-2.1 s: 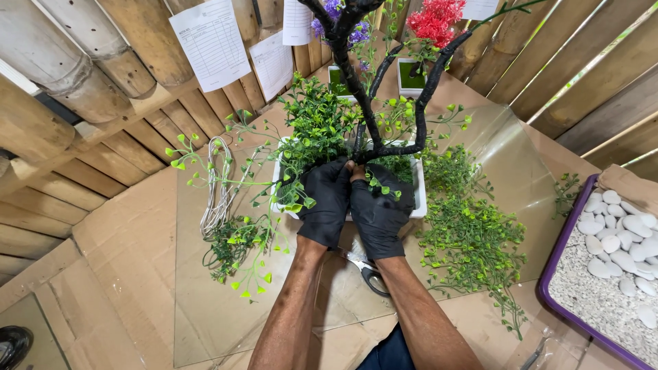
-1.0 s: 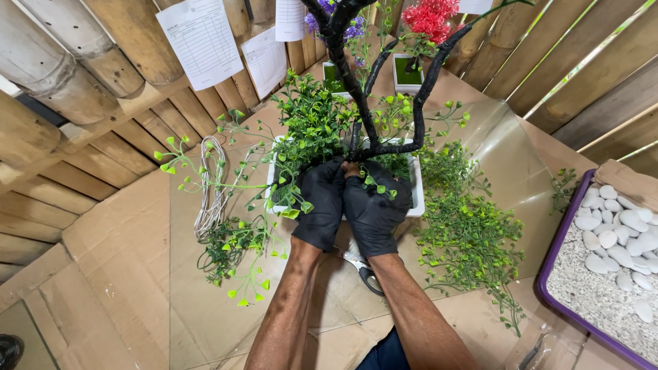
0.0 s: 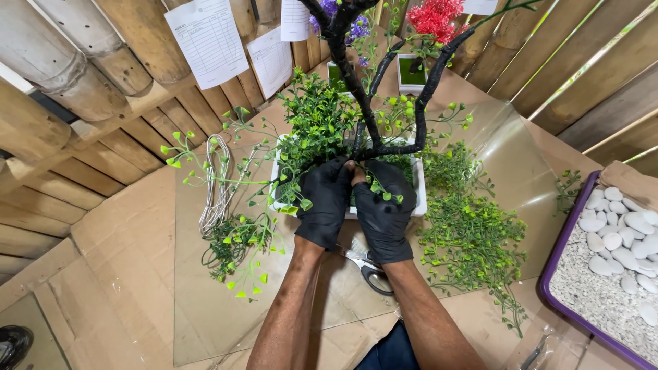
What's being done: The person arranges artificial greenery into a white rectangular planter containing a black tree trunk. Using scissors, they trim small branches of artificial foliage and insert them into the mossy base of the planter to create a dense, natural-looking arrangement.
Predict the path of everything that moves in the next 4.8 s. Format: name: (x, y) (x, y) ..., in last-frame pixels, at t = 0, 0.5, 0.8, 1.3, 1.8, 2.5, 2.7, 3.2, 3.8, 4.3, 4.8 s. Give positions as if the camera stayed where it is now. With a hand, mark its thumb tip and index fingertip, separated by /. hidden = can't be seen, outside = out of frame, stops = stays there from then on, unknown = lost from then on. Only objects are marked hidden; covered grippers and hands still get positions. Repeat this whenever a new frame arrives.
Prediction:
small green artificial leaf sprig: (381, 189) (360, 193) (354, 193) (361, 170) (381, 154) hidden hidden hidden hidden hidden hidden
left hand: (355, 158)/(355, 156) (358, 159)/(363, 161) (358, 156)/(363, 161) (361, 160)/(363, 160) (351, 168)/(354, 164) (349, 168)/(346, 158) (347, 171)/(349, 163) (348, 177)/(352, 163) (330, 177)/(327, 165) (369, 306)/(362, 289) (363, 315)/(361, 302)
right hand: (347, 182)/(364, 163) (361, 187)/(365, 158) (361, 197)/(362, 157) (356, 169)/(379, 151) (356, 162)/(374, 171) (385, 222)/(421, 186) (440, 222)/(449, 218) (489, 234)/(490, 237) (519, 238)/(523, 233) (460, 248)/(485, 224) (477, 224)/(475, 214)

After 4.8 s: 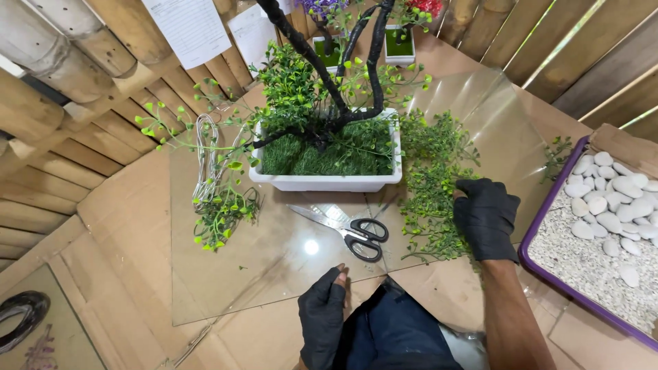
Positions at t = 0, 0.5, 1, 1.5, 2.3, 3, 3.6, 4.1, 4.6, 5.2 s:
small green artificial leaf sprig: hidden (473, 168) (455, 199) (397, 245) (406, 267) (331, 245) (327, 230) (307, 166) (315, 105) (323, 89)
left hand: (342, 277)/(341, 266) (344, 278)/(345, 269) (363, 275)/(345, 241) (373, 273)/(369, 250) (405, 302)/(402, 296) (368, 267)/(366, 257) (363, 251)/(363, 247) (324, 207)/(322, 204) (318, 129)/(313, 126) (321, 117)/(325, 125)
right hand: (457, 191)/(456, 182) (486, 171)/(481, 166) (457, 211)/(452, 202) (417, 244)/(414, 237) (417, 241)/(413, 229) (388, 258)/(387, 242) (376, 253)/(379, 242) (372, 243)/(375, 225) (397, 237)/(397, 229) (406, 236)/(404, 229)

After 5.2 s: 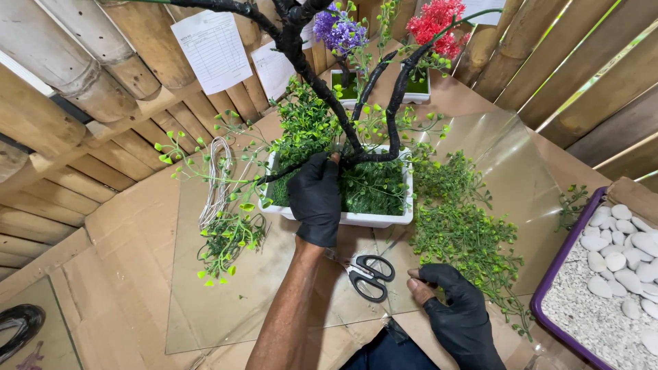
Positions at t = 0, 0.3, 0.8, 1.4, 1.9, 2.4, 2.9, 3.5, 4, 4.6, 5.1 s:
small green artificial leaf sprig: (338, 128) (338, 126) (342, 126) (342, 124) (347, 127) (354, 128) (354, 128) (363, 131) stops
left hand: (335, 156)/(338, 162) (334, 155)/(338, 161) (335, 157)/(338, 161) (336, 159)/(335, 155) (336, 158)/(336, 154) (338, 156)/(335, 149) (337, 157)/(334, 150) (340, 156)/(339, 165) (339, 158)/(338, 161) stops

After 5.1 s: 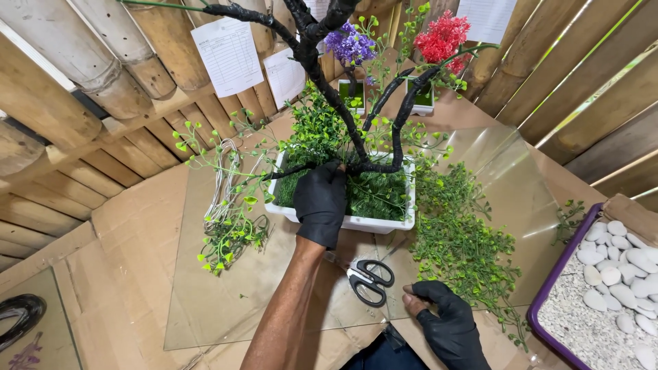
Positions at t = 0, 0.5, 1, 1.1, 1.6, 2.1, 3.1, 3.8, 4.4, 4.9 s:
left hand: (342, 167)/(340, 163) (333, 183)/(333, 174) (340, 188)/(339, 178) (342, 187)/(339, 178) (344, 189)/(344, 170) (344, 188)/(343, 167) (348, 190)/(346, 171) (354, 197)/(350, 177) (277, 272)/(288, 272) (264, 236)/(268, 235)
right hand: (408, 298)/(406, 290) (412, 300)/(410, 295) (415, 307)/(412, 300) (416, 308)/(413, 301) (417, 313)/(416, 304) (424, 324)/(422, 316) (443, 323)/(436, 312) (456, 145)/(450, 152) (435, 152)/(423, 142) (426, 147)/(425, 154)

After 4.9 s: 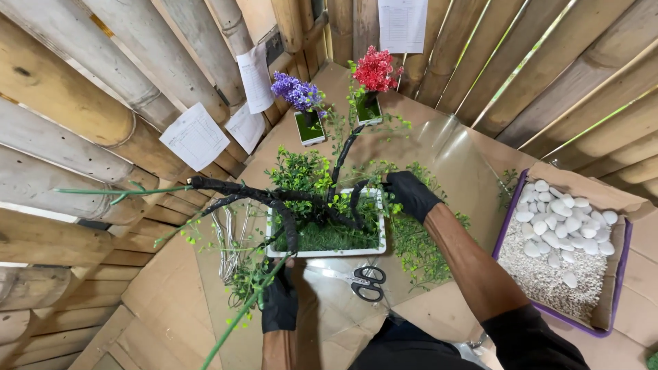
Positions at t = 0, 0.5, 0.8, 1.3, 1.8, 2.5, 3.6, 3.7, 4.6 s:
left hand: (274, 270)/(277, 267) (264, 231)/(267, 226) (263, 215)/(266, 212) (273, 199)/(274, 199) (272, 187)/(276, 191) (278, 192)/(276, 183) (290, 198)/(280, 195) stops
right hand: (381, 178)/(383, 182) (393, 206)/(390, 207) (397, 220)/(393, 217) (399, 226)/(393, 223) (389, 230)/(384, 226) (391, 233)/(390, 236) (474, 275)/(475, 262) (470, 270)/(476, 261) (409, 260)/(415, 249)

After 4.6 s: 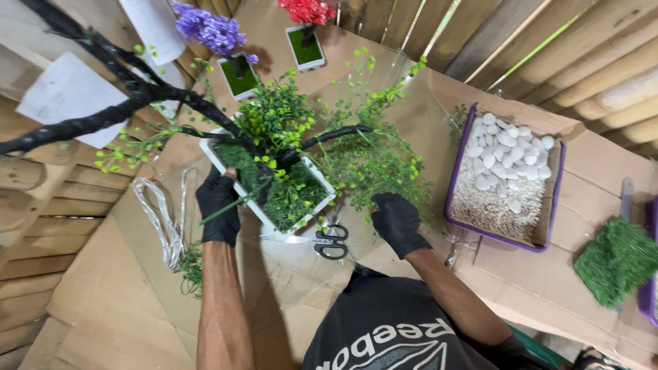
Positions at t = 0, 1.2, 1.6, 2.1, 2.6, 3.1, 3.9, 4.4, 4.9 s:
small green artificial leaf sprig: hidden (388, 207) (395, 207) (379, 221) (378, 218) (384, 205) (385, 199) (390, 196) (406, 190)
left hand: (234, 165)/(221, 160) (233, 170)/(221, 166) (237, 276)/(252, 277) (372, 202)/(362, 200) (367, 208)/(361, 202) (369, 212)/(363, 206) (364, 208)/(356, 199) (358, 215)/(357, 202) (347, 218)/(348, 206)
right hand: (370, 210)/(374, 198) (392, 198)/(394, 191) (405, 200)/(401, 197) (381, 222)/(385, 213) (388, 197)/(385, 202) (395, 187)/(394, 190) (400, 186)/(402, 184) (407, 178)/(412, 175) (415, 176)/(423, 172)

